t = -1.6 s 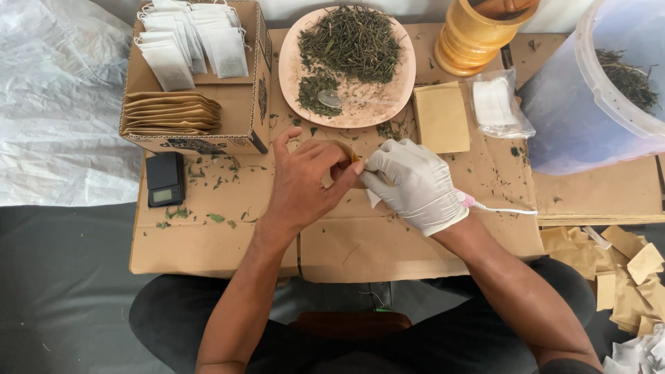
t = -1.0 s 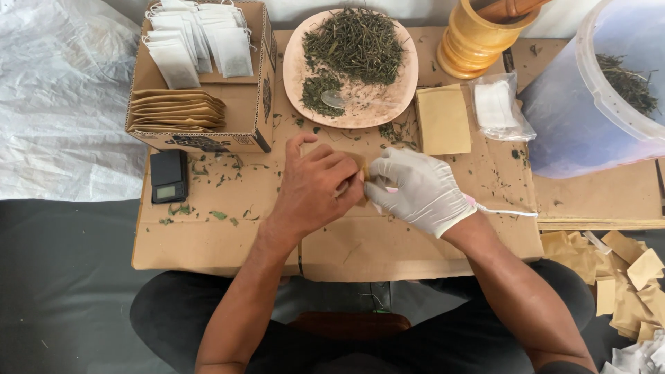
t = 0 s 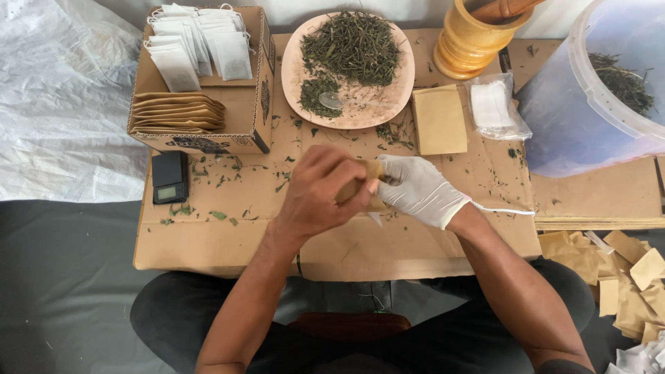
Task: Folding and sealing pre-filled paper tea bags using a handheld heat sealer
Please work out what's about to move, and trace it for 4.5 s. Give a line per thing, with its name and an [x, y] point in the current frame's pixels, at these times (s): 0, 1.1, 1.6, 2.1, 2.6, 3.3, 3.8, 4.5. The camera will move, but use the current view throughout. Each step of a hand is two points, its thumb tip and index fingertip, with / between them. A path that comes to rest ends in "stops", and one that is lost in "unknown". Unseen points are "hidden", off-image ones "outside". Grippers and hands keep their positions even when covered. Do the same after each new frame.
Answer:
brown kraft paper pouch: [362, 185] [358, 205] [358, 205] [366, 204] [376, 189] [379, 189] [368, 178] [358, 165]
white filled tea bag: [376, 218] hidden hidden hidden hidden hidden [394, 198] [411, 138]
left hand: [372, 184]/[364, 180] [362, 174]/[346, 186] [370, 189]/[357, 179] [384, 193]/[369, 175] [394, 221]/[385, 157] [397, 221]/[396, 155] [386, 203]/[378, 145] [379, 192]/[353, 131]
right hand: [367, 184]/[374, 187] [367, 207]/[357, 184] [362, 215]/[353, 188] [357, 195]/[350, 176] [371, 195]/[361, 172] [376, 192]/[370, 183] [376, 170]/[378, 166] [426, 136]/[435, 119]

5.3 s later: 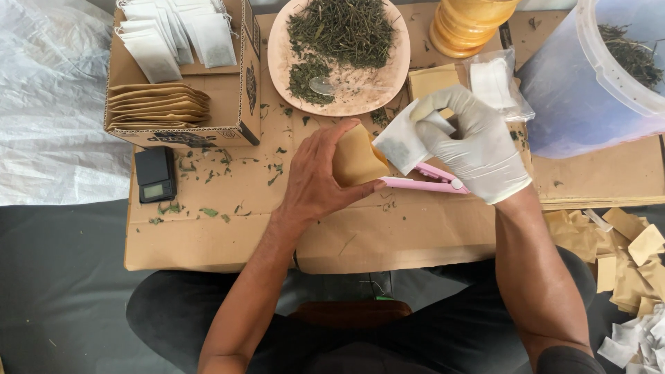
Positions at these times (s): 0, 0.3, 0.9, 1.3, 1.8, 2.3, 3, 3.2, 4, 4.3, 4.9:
white filled tea bag: [407, 139] [399, 139] [391, 127] [383, 123] [377, 120] [380, 117] [386, 129] [387, 128] [386, 132] [384, 132] [370, 141]
left hand: [381, 185]/[353, 121] [384, 187]/[357, 121] [384, 181]/[353, 111] [382, 174]/[350, 108] [385, 168]/[344, 109] [389, 170]/[349, 105] [388, 177]/[360, 111] [388, 177]/[358, 110] [385, 177]/[359, 113] stops
right hand: [421, 128]/[420, 114] [409, 129]/[406, 116] [391, 125]/[403, 109] [380, 131]/[385, 113] [377, 128]/[380, 114] [374, 129]/[391, 84] [377, 148]/[385, 135] [372, 149]/[383, 133] [373, 151]/[386, 138] [376, 149]/[386, 140] [367, 155]/[358, 146]

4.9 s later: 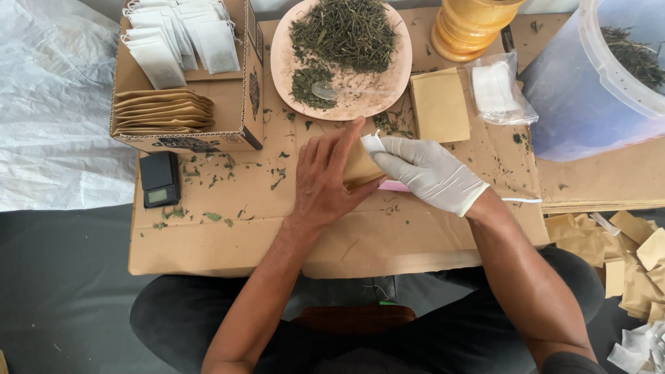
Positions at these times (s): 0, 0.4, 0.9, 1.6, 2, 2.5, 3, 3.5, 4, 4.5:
brown kraft paper pouch: [361, 164] [355, 167] [360, 166] [362, 161] [362, 158] [360, 147] [365, 163] [367, 154] [365, 162] [340, 140]
left hand: [385, 177]/[360, 118] [386, 179]/[358, 121] [383, 177]/[366, 127] [389, 176]/[361, 122] [392, 188]/[357, 122] [341, 154]/[335, 178] [376, 182]/[382, 154] [343, 167]/[345, 172] [365, 173]/[377, 148] [324, 148]/[342, 129]
right hand: [369, 160]/[360, 150] [363, 176]/[355, 165] [349, 184]/[348, 175] [359, 179]/[355, 170] [362, 173]/[356, 166] [374, 168]/[353, 147] [380, 186]/[362, 170] [371, 184]/[350, 160] [376, 187]/[359, 165] [387, 147]/[383, 127]

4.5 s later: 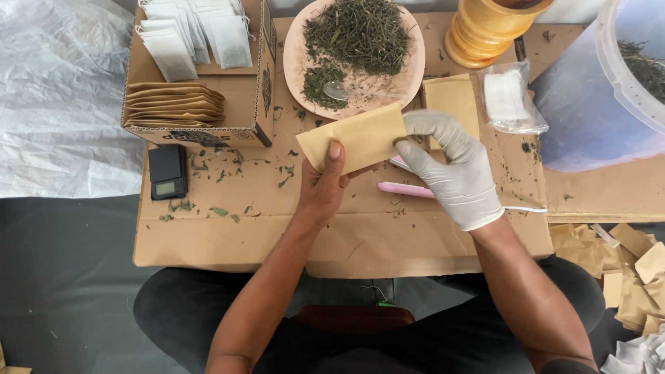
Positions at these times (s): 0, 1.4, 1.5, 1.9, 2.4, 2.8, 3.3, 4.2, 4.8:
brown kraft paper pouch: [353, 139] [367, 174] [368, 180] [369, 191] [360, 195] [364, 193] [363, 201] [352, 182] [328, 164]
left hand: [337, 147]/[354, 128] [359, 156]/[355, 156] [366, 160]/[365, 148] [353, 152]/[358, 139] [342, 160]/[353, 144] [342, 154]/[349, 141] [342, 159]/[346, 150] [334, 158]/[339, 122] [302, 131]/[308, 84]
right hand: [401, 148]/[397, 128] [380, 151]/[383, 133] [385, 150]/[387, 150] [385, 152]/[380, 141] [377, 166]/[369, 151] [379, 162]/[370, 153] [391, 169]/[381, 162] [381, 161]/[381, 125] [360, 140]/[350, 131]

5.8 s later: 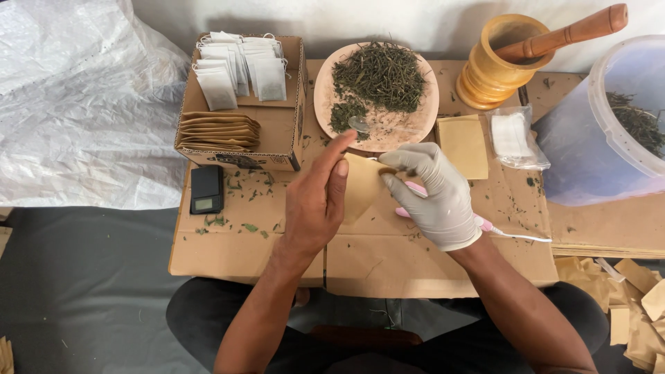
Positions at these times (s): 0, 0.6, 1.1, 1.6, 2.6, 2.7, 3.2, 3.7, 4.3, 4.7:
brown kraft paper pouch: [364, 187] [356, 194] [360, 196] [365, 193] [351, 202] [349, 204] [347, 206] [344, 211] [351, 224] [355, 216]
left hand: [341, 164]/[352, 133] [336, 168]/[359, 161] [341, 167]/[360, 168] [357, 173]/[370, 149] [375, 206]/[384, 165] [374, 201]/[383, 166] [370, 209]/[380, 169] [372, 219]/[384, 177] [372, 245]/[386, 214] [362, 196]/[363, 233]
right hand: [384, 176]/[386, 158] [384, 179]/[375, 168] [371, 180]/[363, 168] [375, 181]/[377, 173] [381, 207]/[370, 197] [378, 208]/[365, 198] [376, 208]/[363, 203] [369, 211]/[358, 206] [370, 223]/[363, 221] [381, 199]/[392, 174]

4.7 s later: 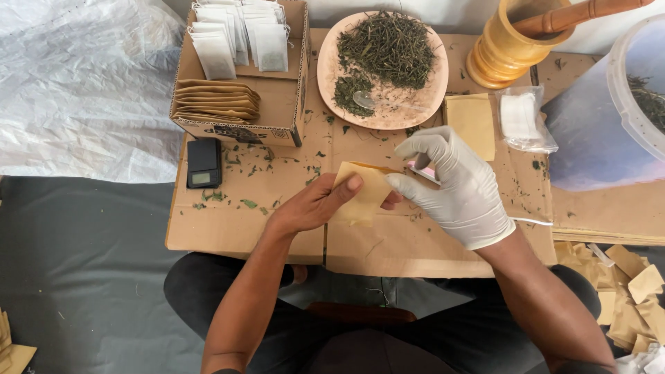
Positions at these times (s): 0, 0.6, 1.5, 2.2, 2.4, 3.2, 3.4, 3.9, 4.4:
brown kraft paper pouch: [361, 192] [365, 204] [354, 172] [370, 203] [367, 206] [367, 220] [366, 216] [372, 166] [355, 146]
pink handheld heat sealer: [422, 169] [422, 169] [422, 169] [422, 169] [422, 169] [422, 169] [422, 169] [422, 169] [441, 192]
left hand: [369, 171]/[368, 210] [358, 169]/[362, 164] [327, 143]/[331, 138] [362, 164]/[362, 164] [356, 166]/[360, 162] [350, 186]/[365, 178] [351, 184]/[364, 176] [356, 176]/[357, 155] [339, 152]/[337, 139]
right hand: [388, 176]/[400, 150] [381, 167]/[384, 170] [362, 197]/[368, 215] [387, 176]/[388, 174] [383, 177]/[382, 165] [397, 200]/[397, 163] [386, 194]/[380, 181] [432, 182]/[435, 155] [446, 214]/[456, 179]

